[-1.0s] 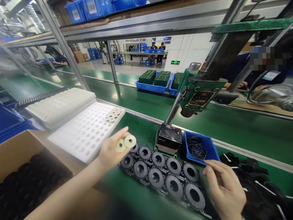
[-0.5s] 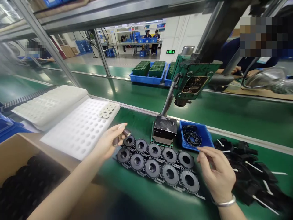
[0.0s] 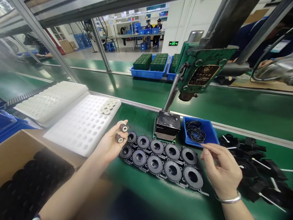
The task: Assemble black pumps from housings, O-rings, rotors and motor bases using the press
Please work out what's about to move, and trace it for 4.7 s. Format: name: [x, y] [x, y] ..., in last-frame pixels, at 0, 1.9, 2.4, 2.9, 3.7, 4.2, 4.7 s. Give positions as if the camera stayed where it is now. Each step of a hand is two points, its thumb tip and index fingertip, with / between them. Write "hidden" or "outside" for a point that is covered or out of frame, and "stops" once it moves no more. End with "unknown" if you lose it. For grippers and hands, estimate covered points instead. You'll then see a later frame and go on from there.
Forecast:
cream-topped rotor: [124, 128] [130, 137] stops
cream-topped rotor: [119, 138] [124, 151] stops
cream-topped rotor: hidden hidden hidden hidden [130, 132] [135, 137] [133, 133]
cream-topped rotor: hidden hidden hidden hidden [121, 135] [124, 143] [126, 141]
left hand: [122, 124]/[125, 120] [105, 110]/[105, 107] [109, 110]/[105, 106] [109, 108]/[105, 104] [133, 132]/[132, 128] [134, 142]/[133, 128] [133, 127]/[136, 125]

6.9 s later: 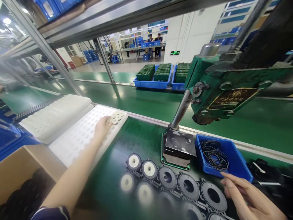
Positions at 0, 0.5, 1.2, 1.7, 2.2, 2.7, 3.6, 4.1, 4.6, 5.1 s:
cream-topped rotor: hidden hidden hidden [141, 145] [153, 163] [162, 167] [167, 179] stops
cream-topped rotor: hidden hidden hidden [129, 145] [141, 169] [148, 172] [162, 202] [165, 207] stops
left hand: [112, 123]/[112, 119] [115, 124]/[111, 119] [116, 119]/[112, 113] [147, 151]/[144, 139] [152, 173]/[153, 148] [165, 170]/[164, 155] outside/[189, 208] [116, 119]/[115, 111] [112, 117]/[110, 113] [121, 119]/[117, 116]

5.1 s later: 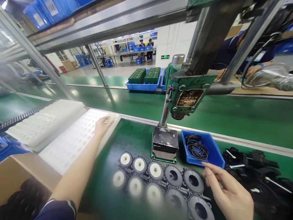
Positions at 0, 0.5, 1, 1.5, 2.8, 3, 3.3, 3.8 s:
cream-topped rotor: hidden hidden [148, 157] [153, 165] [151, 171] [153, 169] [162, 167] [172, 171]
cream-topped rotor: hidden hidden [136, 161] [141, 168] [141, 183] [144, 181] [155, 177] [164, 176]
left hand: [113, 121]/[110, 118] [112, 119]/[110, 114] [155, 163]/[151, 152] [161, 171]/[157, 160] [152, 166]/[157, 160] [155, 166]/[161, 162] [174, 173]/[168, 157] [182, 185]/[182, 169]
right hand: [207, 172]/[204, 165] [209, 173]/[205, 166] [209, 173]/[205, 167] [208, 174]/[204, 168] [208, 174]/[202, 168] [209, 174]/[202, 168] [211, 175]/[203, 169] [213, 176]/[205, 170]

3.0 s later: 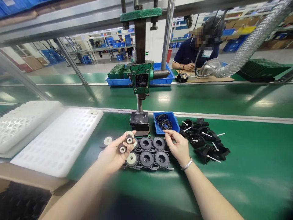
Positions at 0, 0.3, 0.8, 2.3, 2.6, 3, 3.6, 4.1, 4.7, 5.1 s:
cream-topped rotor: [129, 139] [135, 137] [144, 139] [146, 143] stops
cream-topped rotor: [122, 148] [130, 143] [138, 144] [147, 158] stops
cream-topped rotor: hidden hidden hidden hidden hidden hidden hidden hidden [95, 111] [117, 118]
cream-topped rotor: hidden hidden hidden hidden hidden hidden hidden hidden [92, 119] [111, 127]
left hand: [128, 134]/[133, 132] [140, 134]/[139, 128] [149, 144]/[150, 135] [96, 111]/[94, 104] [94, 112]/[94, 108] [95, 111]/[95, 107] [102, 112]/[99, 109] [99, 108]/[97, 109] [90, 105]/[96, 106] [112, 114]/[118, 114]

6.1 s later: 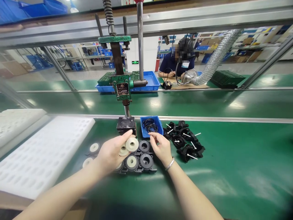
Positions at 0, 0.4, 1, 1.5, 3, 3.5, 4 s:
cream-topped rotor: [132, 144] [134, 140] [146, 141] [149, 146] hidden hidden hidden
cream-topped rotor: [123, 149] [127, 148] [140, 142] hidden hidden hidden hidden
empty white foam tray: [45, 153] [45, 153] [45, 153] [45, 153] [49, 127] outside [43, 144]
left hand: [129, 149]/[129, 132] [137, 138]/[137, 129] [148, 145]/[146, 139] [151, 145]/[149, 142] [30, 169]/[35, 151] outside outside

